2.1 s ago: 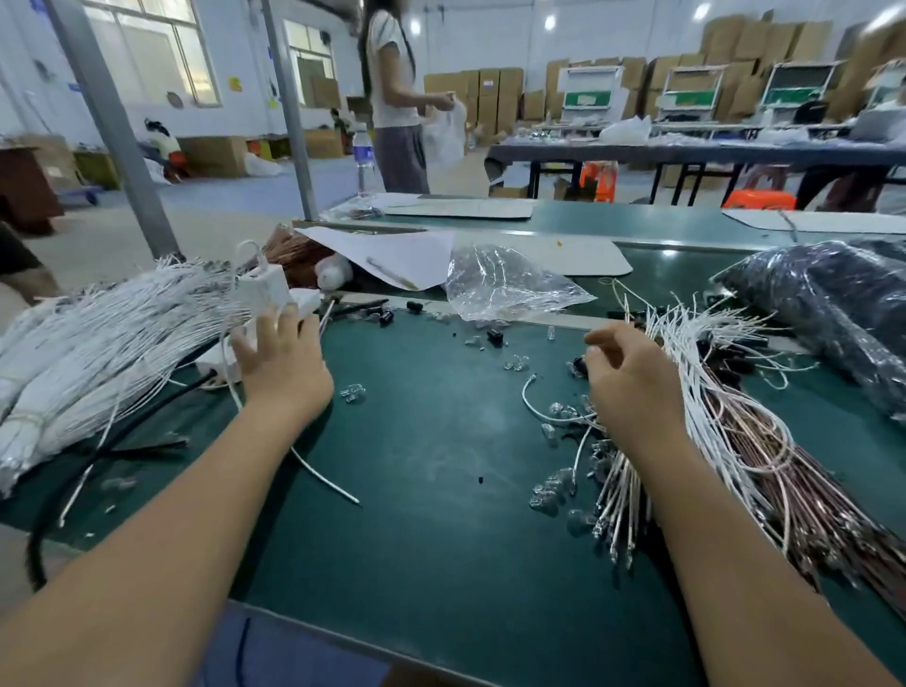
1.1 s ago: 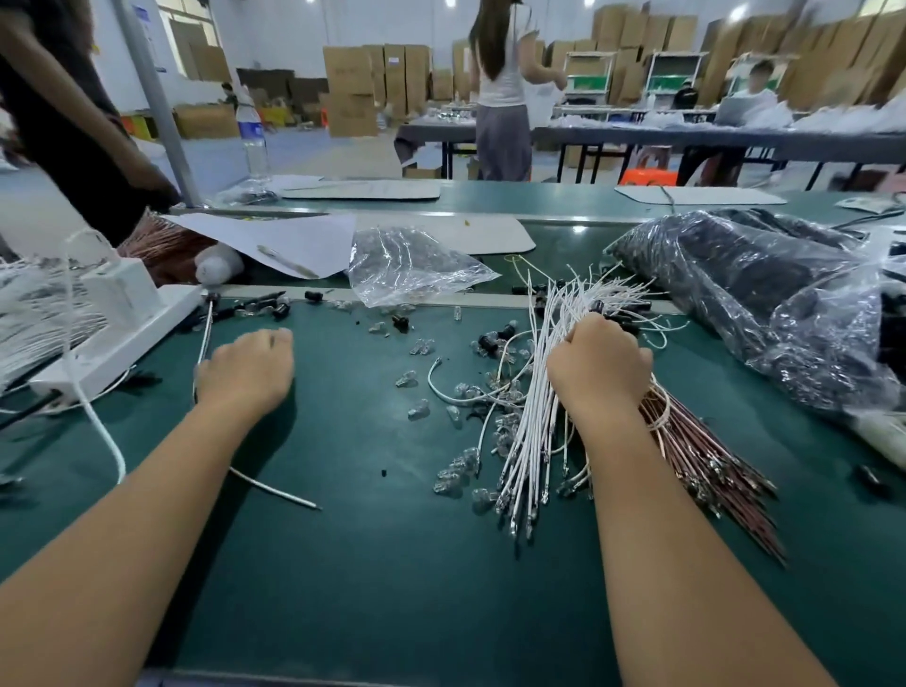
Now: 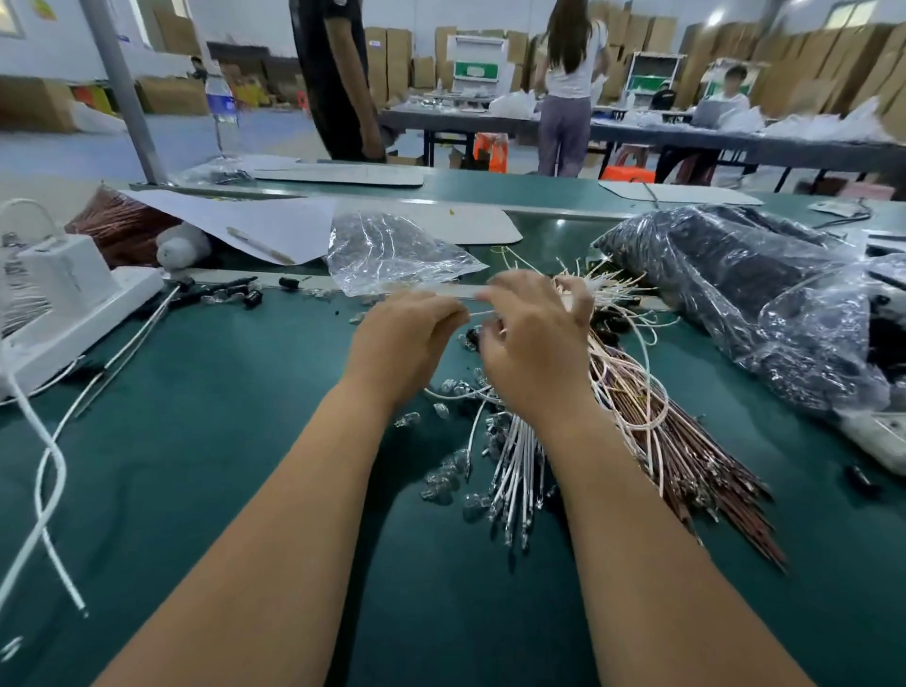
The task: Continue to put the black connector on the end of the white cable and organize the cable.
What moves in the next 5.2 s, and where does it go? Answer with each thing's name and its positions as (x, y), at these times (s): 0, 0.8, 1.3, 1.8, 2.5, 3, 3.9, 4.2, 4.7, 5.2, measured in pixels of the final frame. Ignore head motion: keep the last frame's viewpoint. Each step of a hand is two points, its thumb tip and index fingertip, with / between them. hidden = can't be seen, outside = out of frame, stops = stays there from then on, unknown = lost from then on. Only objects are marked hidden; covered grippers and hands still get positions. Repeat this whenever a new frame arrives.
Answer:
white cable with metal terminal: (602, 347) (644, 371) (665, 371) (684, 372) (681, 376) (677, 373) (652, 368) (510, 300) (442, 302) (333, 336)
black connector sleeve: hidden (474, 344) (475, 342) (469, 346) (438, 308) (456, 316) (474, 324) (529, 303) (497, 315) (495, 319)
left hand: (459, 306)/(459, 312) (460, 293)/(453, 294) (468, 346)/(476, 326) (462, 346)/(473, 338) (443, 317)/(445, 302) (453, 318)/(462, 302) (465, 327)/(469, 294) (345, 299)/(357, 285) (408, 296)/(417, 293) (416, 306)/(420, 315)
right hand: (493, 321)/(481, 290) (528, 319)/(507, 307) (532, 322)/(507, 316) (513, 315)/(497, 313) (501, 318)/(489, 320) (494, 322)/(481, 322) (478, 326)/(472, 315) (545, 310)/(539, 294) (514, 319)/(503, 311) (507, 322)/(495, 316)

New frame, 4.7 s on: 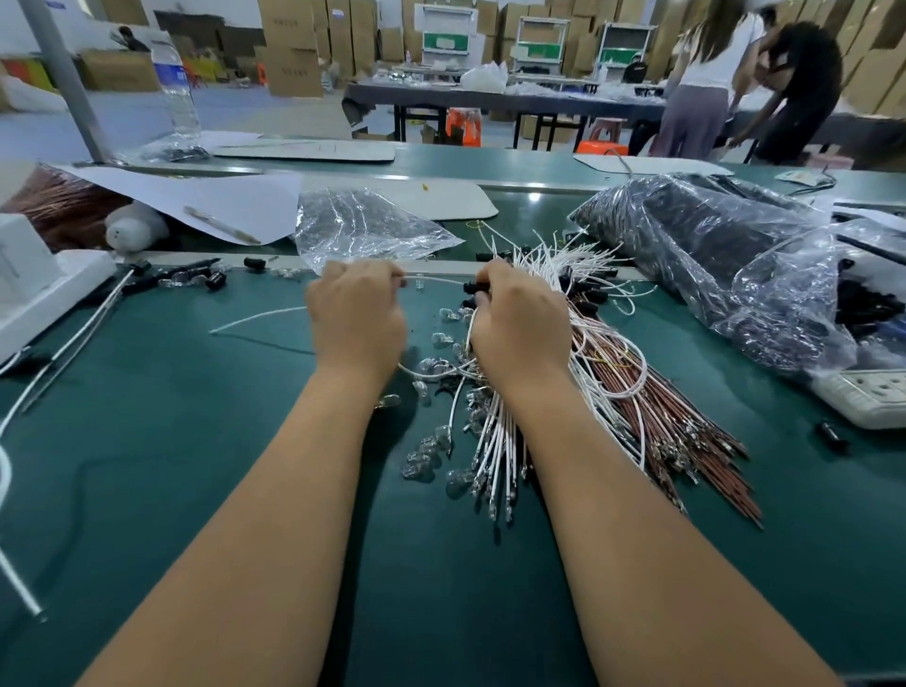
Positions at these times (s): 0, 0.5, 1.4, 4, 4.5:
white cable with metal terminal: (418, 276) (304, 315) (242, 363) (241, 343) (245, 345)
black connector sleeve: (474, 288) (472, 291) (438, 286) (469, 300) (464, 294)
brown wire with metal terminal: hidden hidden hidden (604, 331) (646, 287)
left hand: (381, 271)/(391, 268) (390, 281)/(395, 291) (422, 283)/(426, 293) (455, 294)/(454, 303) (452, 289)/(453, 298)
right hand: (491, 291)/(480, 284) (485, 295)/(473, 288) (477, 283)/(472, 278) (606, 329)/(609, 326) (655, 296)/(643, 281)

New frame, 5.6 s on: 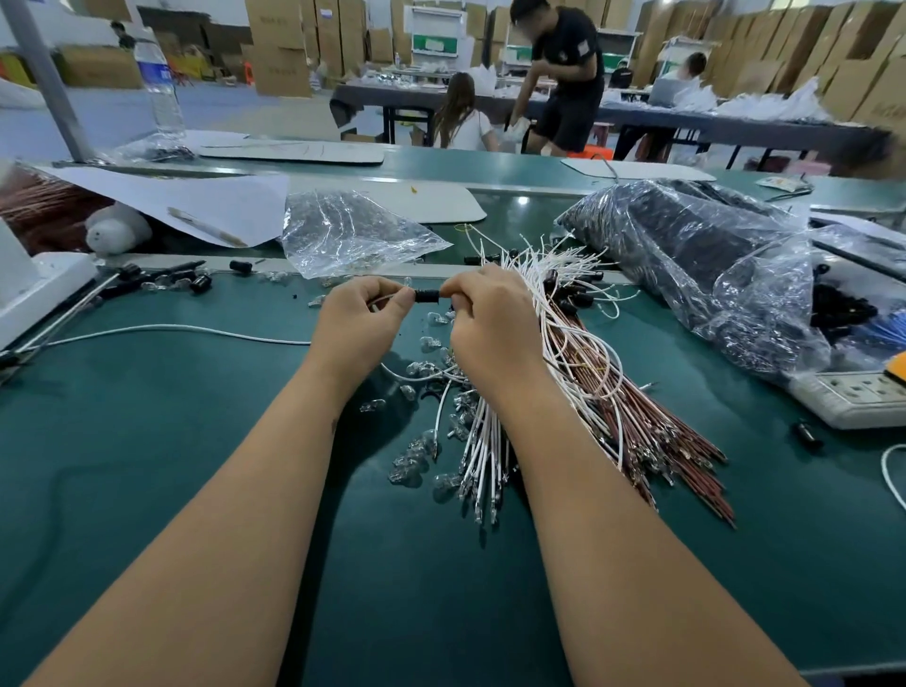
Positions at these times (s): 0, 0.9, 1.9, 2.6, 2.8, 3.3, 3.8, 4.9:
white cable with metal terminal: (226, 334) (250, 314) (232, 335) (230, 334) (231, 334) (228, 337) (230, 344) (225, 347)
black connector sleeve: (426, 296) (462, 290) (417, 288) (426, 295) stops
brown wire with metal terminal: (545, 340) (462, 291) (351, 315) (350, 324) (350, 326) (347, 328) (348, 335) (337, 339)
left hand: (409, 288)/(414, 300) (358, 296)/(352, 263) (399, 290)/(403, 288) (410, 301)/(415, 300) (407, 304)/(414, 312) (408, 303)/(413, 309) (420, 312)/(423, 322) (420, 310)/(430, 306)
right hand: (465, 294)/(446, 287) (491, 302)/(466, 285) (464, 303)/(444, 293) (456, 287)/(452, 289) (455, 293)/(445, 287) (453, 288)/(453, 290) (457, 289)/(454, 291) (436, 290)/(438, 294)

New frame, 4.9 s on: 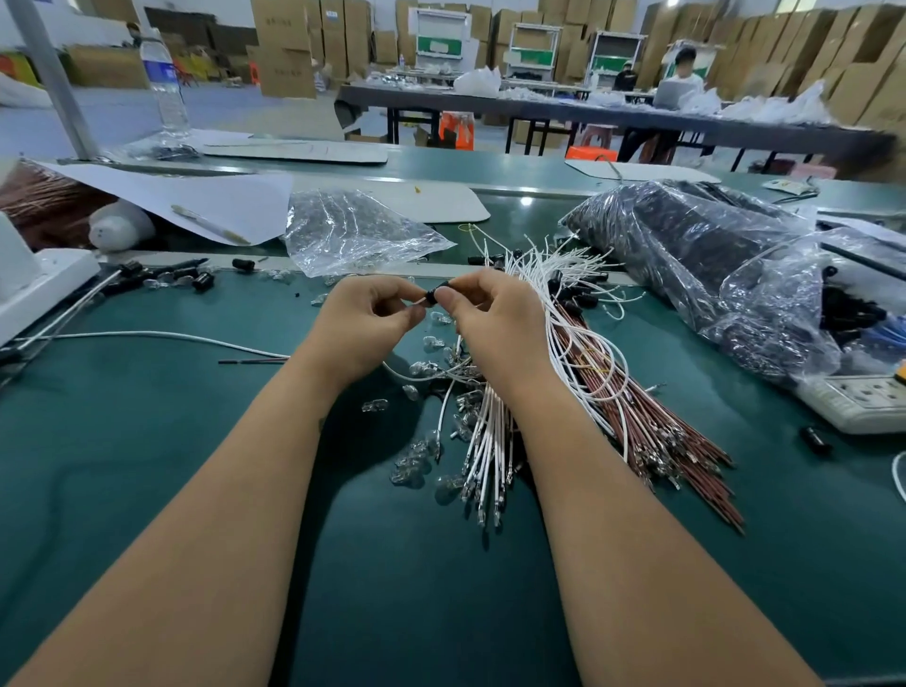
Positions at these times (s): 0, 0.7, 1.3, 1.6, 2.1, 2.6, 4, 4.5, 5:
white cable with metal terminal: (226, 344) (229, 345) (237, 341) (237, 344) (238, 341) (242, 338) (237, 338) (249, 348) (248, 348)
black connector sleeve: (432, 297) (433, 298) (439, 310) (440, 307) (443, 312) (440, 310) (439, 294) stops
left hand: (424, 308)/(435, 304) (421, 304)/(429, 307) (424, 318)/(431, 321) (429, 316)/(434, 316) (430, 317)/(433, 327) (431, 316)/(433, 323) (426, 292)/(431, 305) (426, 291)/(428, 309) (429, 288)/(422, 301)
right hand: (441, 288)/(443, 293) (470, 288)/(466, 284) (456, 295)/(457, 305) (458, 296)/(458, 302) (458, 300)/(459, 310) (456, 302)/(454, 311) (455, 283)/(447, 295) (456, 271)/(449, 303) (456, 270)/(456, 297)

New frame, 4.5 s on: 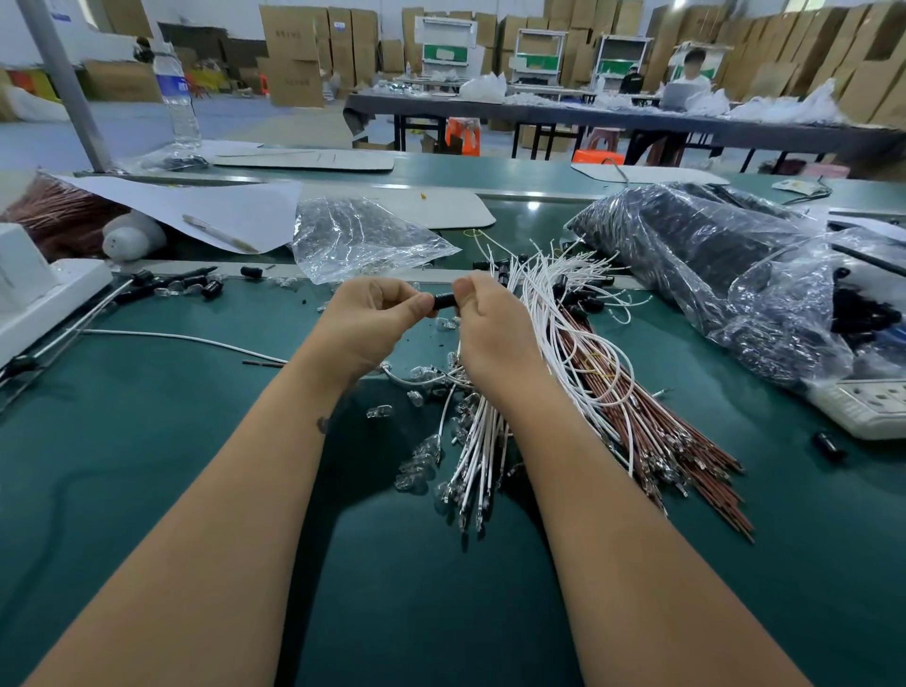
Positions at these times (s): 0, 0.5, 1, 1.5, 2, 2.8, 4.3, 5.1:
white cable with metal terminal: (255, 354) (255, 354) (241, 356) (246, 355) (248, 351) (253, 354) (293, 340) outside
black connector sleeve: (444, 300) (442, 298) (417, 279) (436, 296) (445, 306) (446, 308) (519, 259) (341, 265)
brown wire with metal terminal: (347, 347) (345, 347) (327, 344) (337, 346) (339, 347) (343, 351) (380, 315) (230, 326)
left hand: (429, 296)/(431, 314) (432, 293)/(425, 307) (405, 281)/(410, 289) (424, 300)/(429, 299) (432, 311)/(434, 307) (436, 311)/(440, 310) (408, 303)/(413, 318) (112, 317)/(149, 300)
right hand: (458, 276)/(452, 309) (459, 276)/(459, 302) (466, 289)/(461, 286) (467, 284)/(468, 293) (464, 287)/(470, 300) (460, 292)/(469, 309) (535, 264)/(537, 254) (521, 288)/(503, 275)

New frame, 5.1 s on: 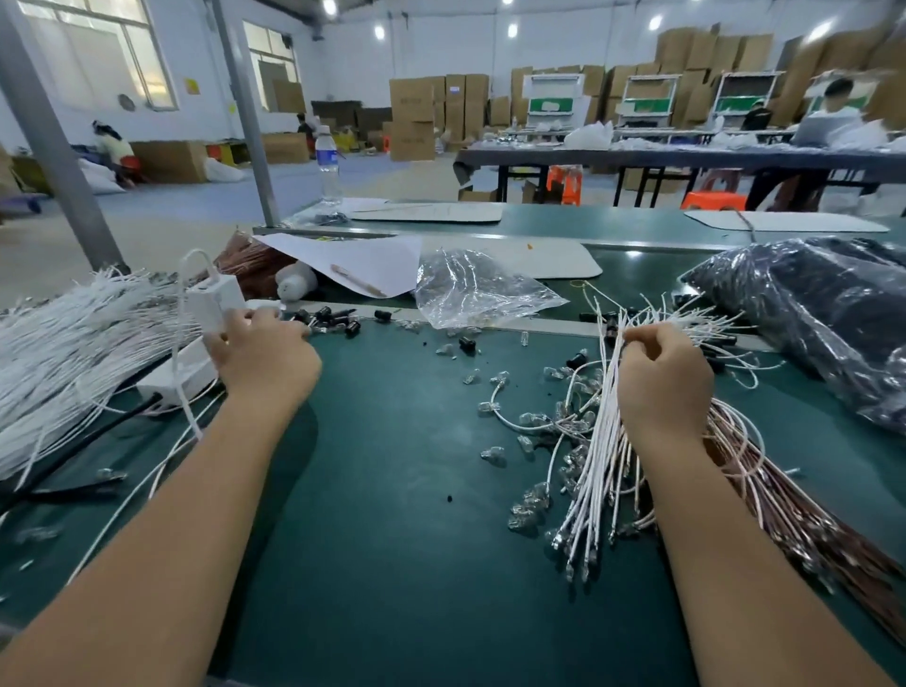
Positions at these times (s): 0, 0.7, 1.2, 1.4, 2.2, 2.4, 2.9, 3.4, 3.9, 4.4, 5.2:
white cable with metal terminal: (184, 436) (267, 390) stops
black connector sleeve: (465, 316) (331, 314) stops
brown wire with metal terminal: (379, 365) (280, 366) stops
white cable with metal terminal: hidden (648, 364) (661, 354) (663, 355) (682, 386) (686, 386) (670, 381) (682, 376) (684, 380) (685, 403) (677, 396)
black connector sleeve: hidden hidden (583, 361) (583, 361) (583, 361) (583, 361) (583, 361) (591, 361) (530, 320) (534, 335) (556, 350)
left hand: (290, 349)/(313, 336) (566, 370)/(595, 369) (520, 339)/(550, 284) (556, 345)/(587, 307) (553, 351)/(563, 347) (534, 348)/(534, 349) (553, 339)/(563, 338) (593, 357)/(596, 373) (536, 323)/(547, 305) (527, 344)/(526, 326) (542, 354)/(537, 314)
right hand: (639, 346)/(619, 332) (637, 380)/(639, 366) (624, 351)/(603, 322) (596, 331)/(579, 320) (571, 346)/(563, 333) (584, 346)/(569, 347) (646, 344)/(631, 346) (618, 340)/(605, 344) (601, 341)/(591, 346) (577, 353)/(559, 347) (570, 352)/(560, 339)

